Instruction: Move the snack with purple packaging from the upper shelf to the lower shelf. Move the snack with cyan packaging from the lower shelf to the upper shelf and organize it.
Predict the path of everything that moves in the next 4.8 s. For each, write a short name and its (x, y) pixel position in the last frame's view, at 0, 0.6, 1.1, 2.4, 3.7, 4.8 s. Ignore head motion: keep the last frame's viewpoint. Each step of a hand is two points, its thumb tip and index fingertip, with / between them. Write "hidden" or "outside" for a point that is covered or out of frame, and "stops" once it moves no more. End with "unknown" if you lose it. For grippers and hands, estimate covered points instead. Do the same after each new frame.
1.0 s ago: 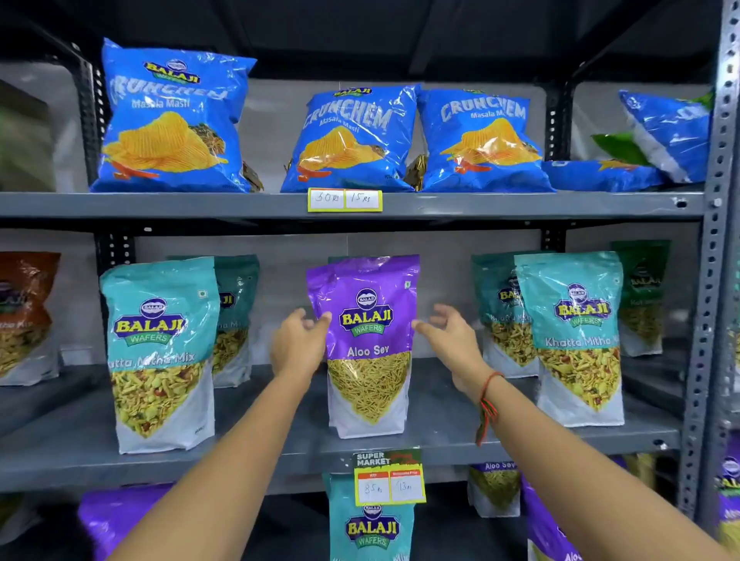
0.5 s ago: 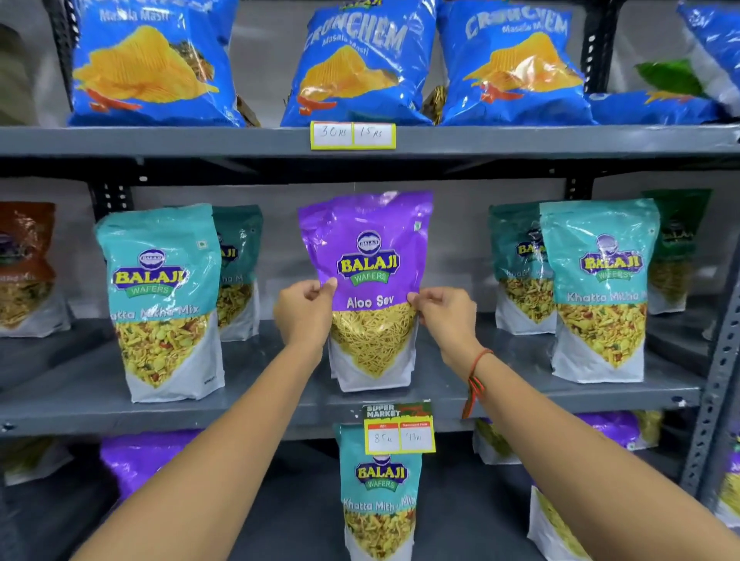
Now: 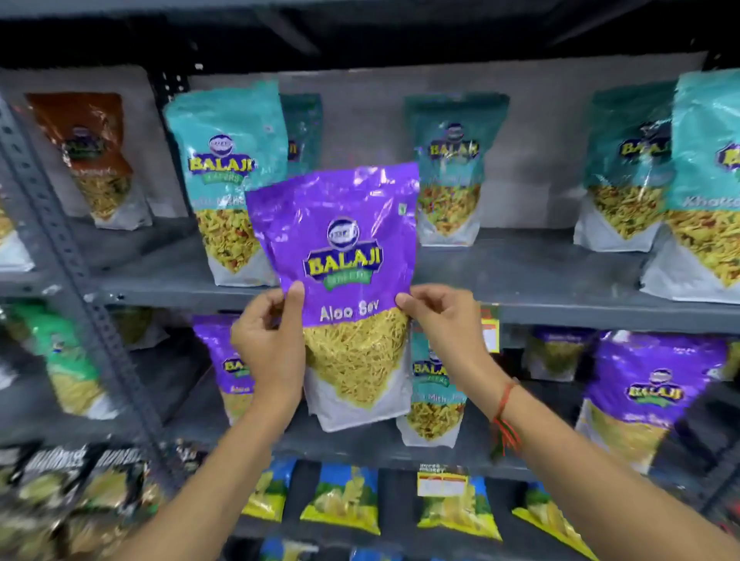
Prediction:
purple Balaji Aloo Sev pouch: (346, 296) (340, 384) (343, 381) stops
cyan Balaji Khatta Mitha Mix pouch: (436, 387) (436, 387) (436, 387) (463, 441) (427, 209) (455, 202)
left hand: (296, 287)/(300, 303) (310, 383)/(309, 395) (317, 379)/(304, 377) (419, 426)/(417, 441) (390, 176)/(384, 186) (458, 278)/(426, 241)
right hand: (395, 296)/(395, 307) (373, 391)/(381, 410) (373, 393)/(372, 402) (507, 428)/(516, 457) (475, 189)/(472, 196) (466, 282)/(483, 242)

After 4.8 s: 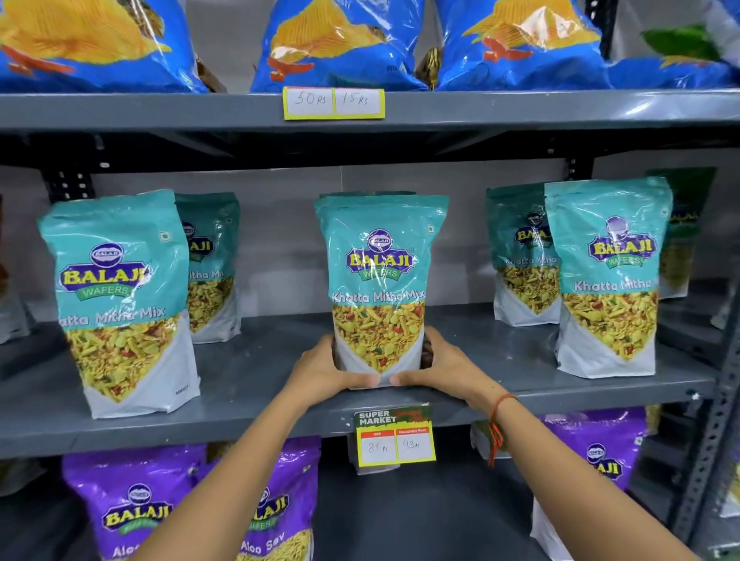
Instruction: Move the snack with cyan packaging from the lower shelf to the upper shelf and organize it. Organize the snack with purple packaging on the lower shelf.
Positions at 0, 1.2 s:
cyan Balaji Khatta Mitha Mix pouch: (379, 289) (397, 289)
left hand: (382, 381)/(349, 337) outside
right hand: (392, 383)/(407, 334) outside/(315, 555)

